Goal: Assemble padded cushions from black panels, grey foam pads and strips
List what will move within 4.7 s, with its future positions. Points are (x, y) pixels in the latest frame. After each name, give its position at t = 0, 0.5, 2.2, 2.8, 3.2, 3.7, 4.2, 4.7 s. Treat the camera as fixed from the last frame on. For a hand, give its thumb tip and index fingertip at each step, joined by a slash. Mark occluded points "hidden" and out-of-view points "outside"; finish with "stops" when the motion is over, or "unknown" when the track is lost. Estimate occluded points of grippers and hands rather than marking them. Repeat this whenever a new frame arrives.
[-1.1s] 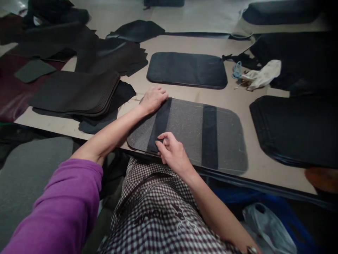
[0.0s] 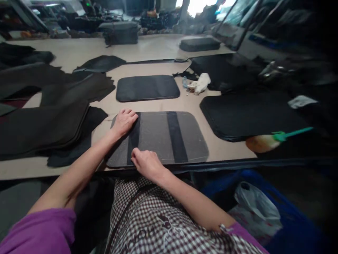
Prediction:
black fabric panel with faint print: (246, 115) (246, 115) (238, 113) (237, 112) (224, 112) (195, 117) (194, 111) (163, 113)
black strip: (134, 138) (139, 133) (139, 133) (139, 133) (139, 133) (139, 133) (139, 133) hidden
left hand: (135, 120)/(138, 121) (136, 125)/(138, 121) (136, 159)/(142, 151) (185, 148)/(186, 147) (216, 104)/(206, 106) (203, 107)/(197, 107) (191, 105)/(185, 104) (124, 111)/(115, 97)
right hand: (134, 159)/(134, 157) (136, 173)/(136, 173) (225, 123)/(228, 119) (235, 118)/(231, 117) (219, 115)/(215, 116) (242, 107)/(253, 104) (251, 101)/(252, 100) (233, 109)/(239, 101)

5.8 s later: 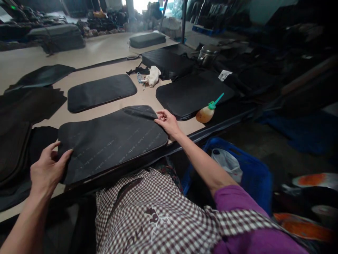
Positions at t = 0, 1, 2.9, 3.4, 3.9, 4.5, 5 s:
black fabric panel with faint print: (114, 141) (115, 141) (121, 139) (113, 140) (116, 140) stops
left hand: (71, 150)/(59, 142) (73, 150)/(62, 143) (74, 153)/(68, 144) (73, 153)/(68, 146) unknown
right hand: (156, 121)/(157, 114) (156, 123)/(157, 116) (155, 124)/(158, 116) (155, 123)/(157, 117) (156, 122)/(153, 114) (151, 112)/(151, 107) (146, 118)/(146, 110)

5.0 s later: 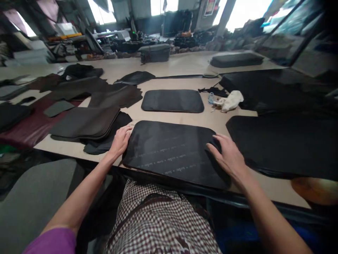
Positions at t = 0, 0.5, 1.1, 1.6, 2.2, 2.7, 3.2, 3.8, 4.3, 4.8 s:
left hand: (132, 133)/(135, 129) (170, 140)/(166, 126) (148, 162)/(144, 144) (106, 120)/(103, 116) (103, 121)/(100, 115) unknown
right hand: (210, 145)/(212, 136) (195, 149)/(201, 137) (194, 155)/(199, 139) (196, 163)/(188, 153) (190, 159)/(193, 145) (215, 154)/(221, 147) (213, 152)/(221, 157) (209, 155)/(222, 154) (209, 154)/(221, 153) (215, 150)/(218, 152)

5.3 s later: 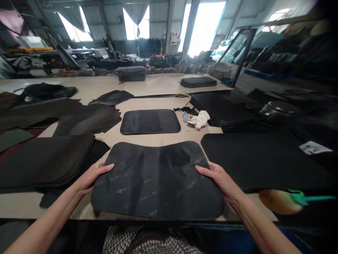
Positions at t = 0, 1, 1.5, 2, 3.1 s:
black fabric panel with faint print: (156, 179) (152, 117) (152, 118) (152, 118) (151, 122)
left hand: (114, 167)/(117, 162) (130, 117)/(128, 117) (131, 117)/(128, 118) (113, 117)/(109, 114) (76, 153)/(73, 150)
right hand: (196, 168)/(194, 165) (173, 116)/(174, 116) (172, 116)/(174, 116) (174, 113)/(178, 112) (172, 183)/(169, 181)

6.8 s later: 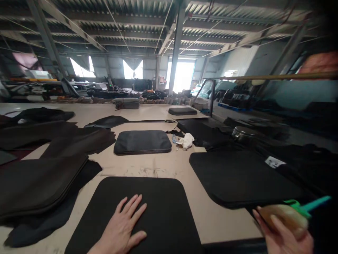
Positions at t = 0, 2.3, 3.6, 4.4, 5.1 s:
dark leather panel: (135, 219) hidden hidden (134, 202) (135, 203)
glue bottle with green nozzle: (283, 219) (98, 202) (105, 196) (130, 166) (190, 170)
right hand: (266, 214)/(278, 209) (89, 206)/(102, 188) (98, 197)/(112, 184) (125, 166)/(136, 159) (185, 168)/(196, 164)

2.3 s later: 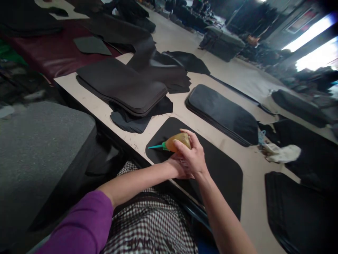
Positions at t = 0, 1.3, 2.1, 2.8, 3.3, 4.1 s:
dark leather panel: hidden hidden (193, 161) (196, 164) (197, 165) (205, 170)
glue bottle with green nozzle: (178, 143) (182, 141) (214, 132) (288, 194) (307, 235) (231, 204)
right hand: (175, 141)/(181, 132) (179, 138)/(188, 135) (212, 129)/(224, 129) (289, 189)/(303, 195) (311, 230)/(311, 230) (235, 203)/(233, 197)

